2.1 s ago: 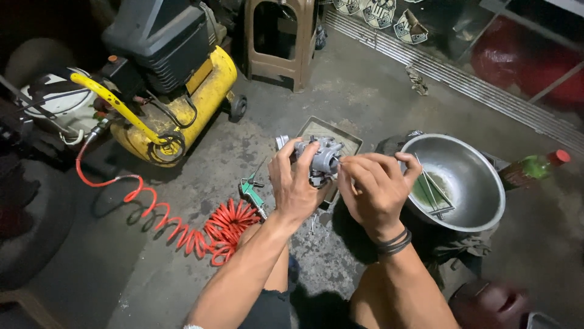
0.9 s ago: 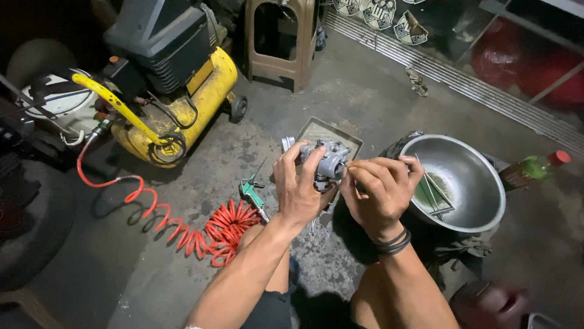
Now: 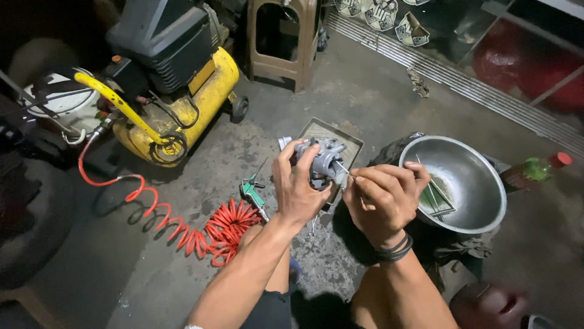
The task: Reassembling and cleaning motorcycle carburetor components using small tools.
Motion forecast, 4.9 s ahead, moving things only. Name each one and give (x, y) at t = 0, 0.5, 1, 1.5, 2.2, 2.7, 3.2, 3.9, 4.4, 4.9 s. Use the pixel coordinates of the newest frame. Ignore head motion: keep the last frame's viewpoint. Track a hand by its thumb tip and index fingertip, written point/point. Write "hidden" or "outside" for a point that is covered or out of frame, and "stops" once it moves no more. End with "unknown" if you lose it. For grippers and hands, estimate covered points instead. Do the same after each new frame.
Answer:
silver carburetor body: (324, 161) (324, 161) (323, 162) (323, 166) (322, 163) (322, 162) (316, 159) (304, 179) (309, 186) (321, 193)
thin metal rod tool: (350, 174) (365, 162) (374, 158) (381, 155) (377, 165) (375, 169) (390, 160) (352, 187) (354, 194) (377, 203)
left hand: (334, 176)/(320, 144) (330, 174)/(317, 143) (333, 175)/(315, 144) (334, 178)/(314, 148) (335, 173)/(311, 145) (335, 175)/(311, 145) (295, 158)/(327, 151) (276, 162)/(334, 178) (289, 177)/(338, 198) (305, 175)/(347, 208)
right hand: (352, 174)/(351, 177) (383, 162)/(392, 166) (396, 153)/(402, 156) (408, 150)/(415, 152) (395, 166)/(409, 171) (389, 175)/(402, 181) (420, 162)/(428, 168) (375, 190)/(388, 194) (368, 207)/(384, 212) (395, 213)/(415, 221)

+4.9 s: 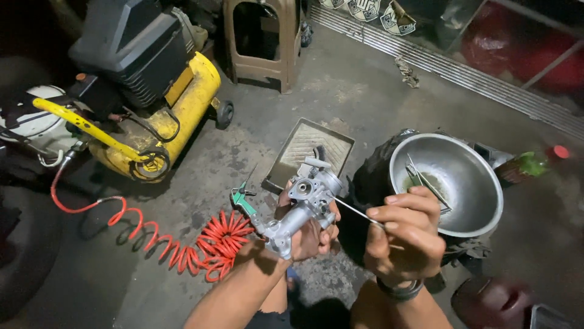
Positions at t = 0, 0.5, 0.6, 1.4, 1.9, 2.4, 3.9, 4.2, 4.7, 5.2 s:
silver carburetor body: (306, 200) (315, 199) (317, 199) (317, 199) (318, 198) (315, 191) (285, 177) (306, 183) (317, 191) (326, 197)
thin metal rod tool: (360, 212) (349, 201) (346, 201) (344, 203) (347, 204) (376, 181) hidden hidden hidden hidden
left hand: (289, 182)/(333, 215) (299, 181)/(324, 179) (299, 181)/(329, 178) (298, 181)/(337, 183) (297, 180)/(339, 187) (290, 174)/(339, 198) (255, 164)/(302, 187) (275, 167)/(318, 189) (287, 175)/(327, 182) (326, 219)/(331, 184)
right hand: (379, 222)/(399, 229) (353, 203)/(366, 213) (351, 203)/(361, 213) (352, 207)/(360, 213) (352, 206)/(360, 214) (401, 182)/(409, 185) (354, 185)/(358, 172) (346, 188)/(349, 174) (338, 192)/(337, 176) (353, 192)/(343, 177)

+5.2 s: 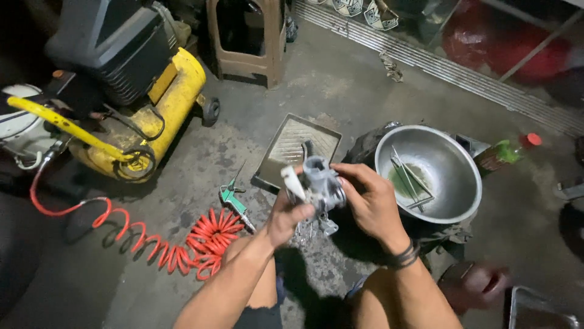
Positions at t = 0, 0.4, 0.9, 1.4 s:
silver carburetor body: (316, 187) (308, 236) (315, 239) (314, 255)
left hand: (316, 208)/(321, 175) (331, 258)/(306, 205) (330, 260)/(310, 214) (335, 278)/(307, 223)
right hand: (342, 181)/(332, 167) (341, 227)/(328, 213) (332, 231)/(320, 220) (332, 242)/(320, 231)

